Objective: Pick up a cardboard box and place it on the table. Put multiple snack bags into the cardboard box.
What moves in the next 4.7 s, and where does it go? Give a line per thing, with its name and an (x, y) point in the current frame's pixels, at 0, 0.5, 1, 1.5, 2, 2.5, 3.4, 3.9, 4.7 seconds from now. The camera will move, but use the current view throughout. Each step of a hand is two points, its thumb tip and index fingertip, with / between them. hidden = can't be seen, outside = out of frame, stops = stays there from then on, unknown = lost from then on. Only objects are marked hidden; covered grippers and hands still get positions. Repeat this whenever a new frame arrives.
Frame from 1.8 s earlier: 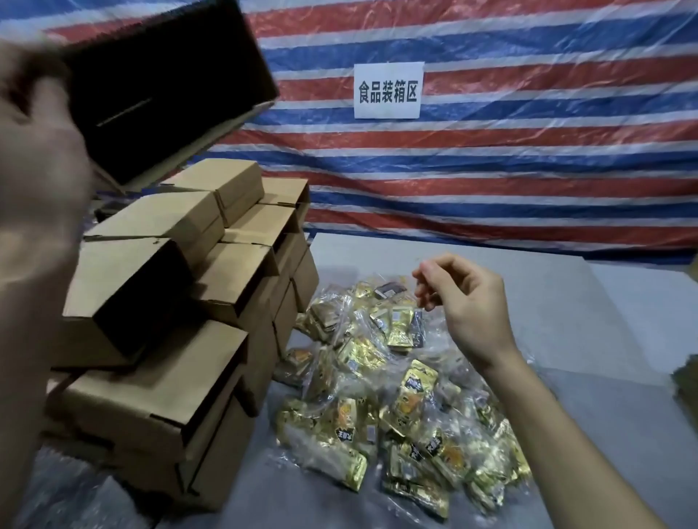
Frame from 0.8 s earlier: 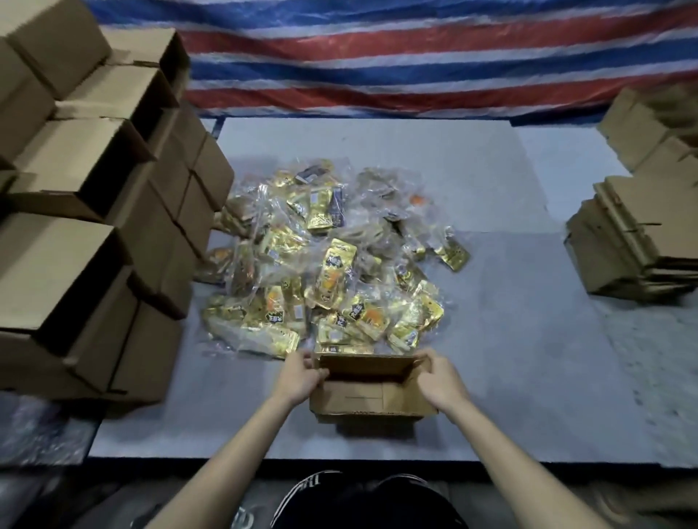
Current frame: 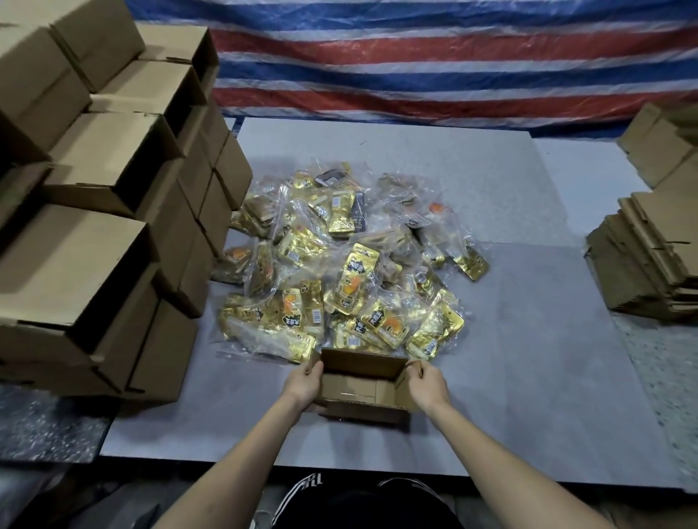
small open cardboard box: (363, 385) (364, 392) (365, 395) (366, 391) (378, 392) (378, 392) (380, 383) stops
clear bag of gold snack packets: (384, 323) (384, 323) (384, 320) (391, 296) (381, 328) (369, 378) (362, 387) (362, 389) (370, 385)
left hand: (320, 362)/(320, 364) (320, 379)/(317, 373) (316, 386)/(318, 386) (316, 383)/(322, 385) (328, 375)/(334, 379) (327, 376)/(335, 380) (330, 373)/(335, 377) (332, 377)/(338, 386) (331, 371)/(337, 378)
right hand: (411, 366)/(404, 367) (417, 327)/(420, 333) (399, 309)/(408, 311) (404, 269)/(402, 275) (419, 291)/(411, 294) (381, 367)/(374, 372) (361, 386)/(366, 391) (352, 393)/(362, 411) (370, 266)/(385, 268)

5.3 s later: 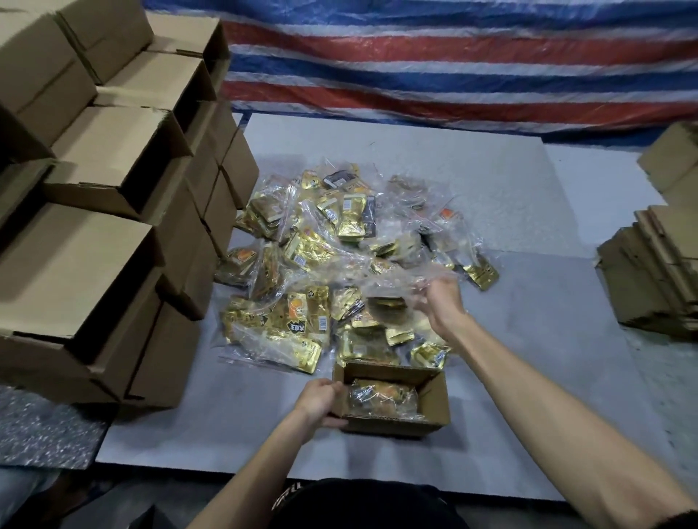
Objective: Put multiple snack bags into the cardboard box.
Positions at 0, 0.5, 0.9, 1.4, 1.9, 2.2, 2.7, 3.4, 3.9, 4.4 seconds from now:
clear bag of gold snack packets: (390, 297) (418, 356) (377, 389) (371, 391) (374, 392) (377, 395) (376, 398) (372, 397) (388, 403) (374, 404)
left hand: (339, 385)/(343, 387) (339, 384)/(342, 389) (339, 382)/(344, 390) (338, 384)/(345, 390) (339, 383)/(345, 387) (341, 388)/(342, 391) (339, 388)/(345, 388) (342, 385)/(346, 390) (363, 391)/(347, 395) (367, 404)/(353, 399)
right hand: (423, 292)/(413, 275) (435, 323)/(425, 327) (408, 385)/(387, 369) (376, 376)/(377, 383) (395, 387)/(386, 380) (409, 388)/(397, 391) (393, 381)/(399, 372) (371, 400)/(378, 391) (356, 419)/(365, 398) (390, 392)/(397, 409)

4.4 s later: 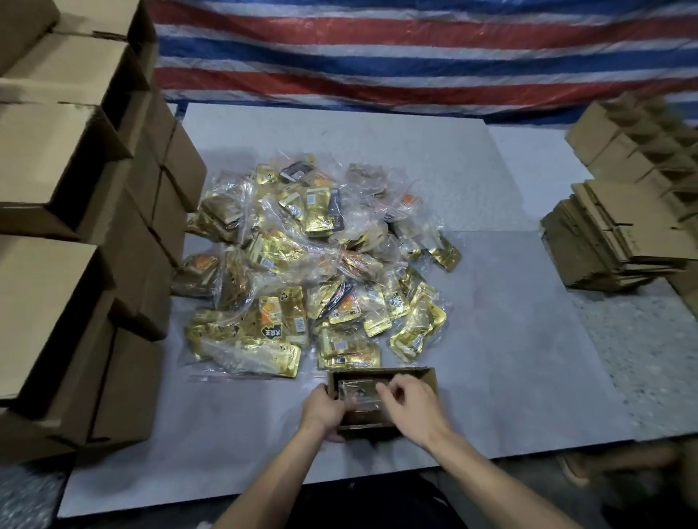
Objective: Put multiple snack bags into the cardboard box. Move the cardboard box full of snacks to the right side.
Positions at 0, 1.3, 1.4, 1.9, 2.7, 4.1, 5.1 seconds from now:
small open cardboard box: (382, 400) (498, 311) (495, 306) (500, 254) (520, 228) (513, 203) (513, 203)
clear bag of gold snack packets: (365, 399) (524, 292) (520, 285) (514, 231) (536, 210) (536, 183) (536, 183)
left hand: (358, 399)/(342, 396) (493, 281)/(484, 271) (488, 277)/(481, 271) (488, 235)/(485, 233) (524, 230)/(508, 230) (480, 201)/(481, 215) (91, 301)/(51, 275)
right hand: (380, 385)/(389, 399) (540, 336)/(532, 329) (539, 327)/(533, 320) (538, 257)/(534, 252) (527, 229)/(538, 232) (485, 220)/(487, 218) (246, 273)/(281, 300)

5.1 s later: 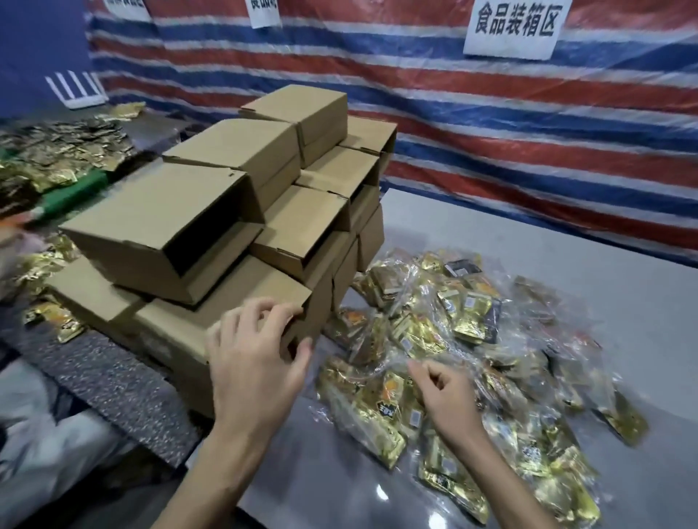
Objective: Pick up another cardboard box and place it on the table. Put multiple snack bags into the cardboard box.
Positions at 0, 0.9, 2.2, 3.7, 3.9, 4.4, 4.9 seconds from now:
small open cardboard box: (164, 229) (148, 225) (429, 363) outside outside outside outside
clear bag of gold snack packets: (399, 400) hidden hidden (403, 397) (402, 398) (403, 393) (441, 403)
left hand: (310, 339)/(300, 313) (167, 255)/(132, 212) (320, 316)/(346, 298) (387, 513)/(385, 497) (392, 517)/(383, 499) (391, 525)/(384, 507) (396, 508)/(388, 496)
right hand: (407, 361)/(427, 400) (273, 329)/(277, 364) (431, 407)/(436, 413) (439, 347)/(459, 354) (420, 357)/(428, 371) (432, 391)/(436, 383) (460, 384)/(452, 387)

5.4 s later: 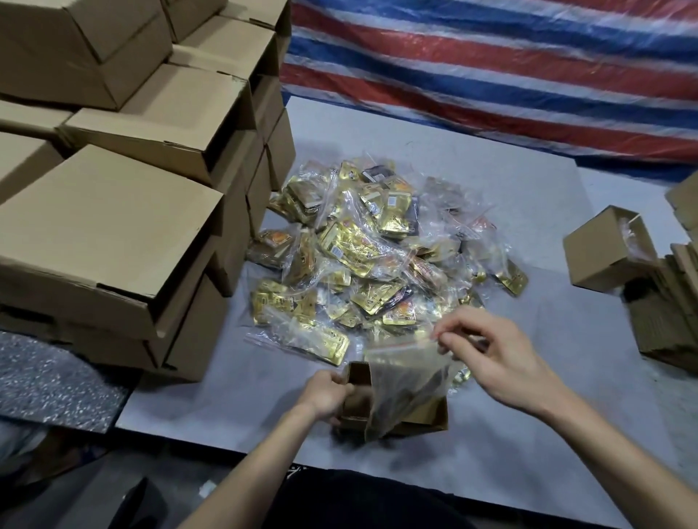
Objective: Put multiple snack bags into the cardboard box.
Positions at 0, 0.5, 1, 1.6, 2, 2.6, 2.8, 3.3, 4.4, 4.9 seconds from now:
small open cardboard box: (393, 401) (395, 407) (397, 401) (398, 394) (398, 391) (400, 389) (403, 387) (408, 394) (415, 404) (415, 404)
clear bag of gold snack packets: (404, 384) (407, 359) (394, 382) (380, 395) (382, 387) (385, 387) (389, 386) (395, 386) (410, 397) hidden
clear bag of gold snack packets: (309, 337) (309, 337) (309, 337) (309, 337) (309, 337) (309, 337) (313, 339) (324, 338) (456, 343) (423, 359)
left hand: (351, 387)/(348, 387) (352, 393)/(346, 377) (360, 390)/(352, 378) (364, 389)/(357, 383) (366, 383)/(356, 382) (319, 342)/(320, 322) (292, 331)/(297, 315) (311, 332)/(306, 322) (459, 329)/(474, 334) (444, 338)/(450, 351)
right hand: (440, 336)/(434, 341) (452, 320)/(442, 322) (419, 368)/(410, 370) (395, 401)/(385, 400) (370, 383)/(369, 401) (394, 381)/(392, 389) (398, 395)/(400, 387) (414, 424)/(412, 384) (439, 392)/(480, 328) (421, 398)/(438, 375)

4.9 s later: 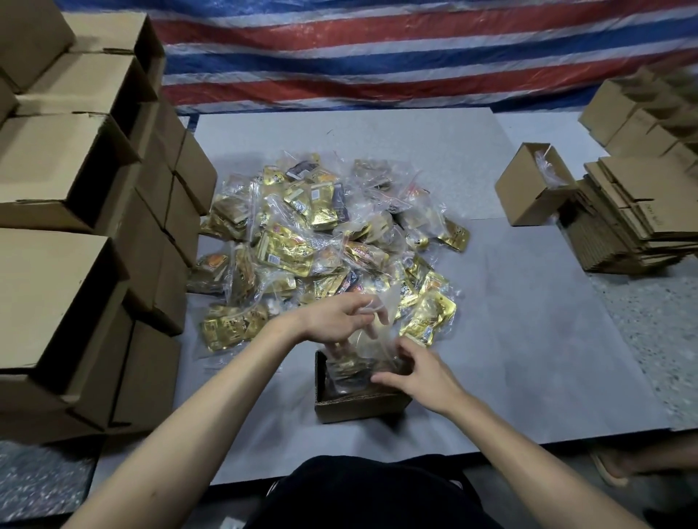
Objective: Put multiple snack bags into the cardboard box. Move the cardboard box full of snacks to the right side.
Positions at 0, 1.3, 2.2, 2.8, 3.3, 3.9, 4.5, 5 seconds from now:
small open cardboard box: (362, 386) (367, 385) (367, 390) (443, 396) (528, 354) (562, 263) (571, 227) (572, 223)
clear bag of gold snack packets: (362, 340) (363, 377) (362, 385) (444, 386) (541, 340) (579, 250) (585, 214) (584, 208)
left hand: (374, 315)/(383, 325) (328, 414)/(343, 381) (364, 427)/(346, 406) (416, 407)/(417, 404) (500, 353)/(508, 334) (540, 283)/(543, 266) (546, 241)/(547, 226) (541, 226)/(544, 210)
right hand: (369, 378)/(383, 351) (385, 384)/(374, 389) (370, 393)/(379, 401) (469, 431)/(470, 427) (533, 390)/(539, 392) (554, 286)/(555, 287) (555, 250)/(558, 251) (566, 246)/(567, 238)

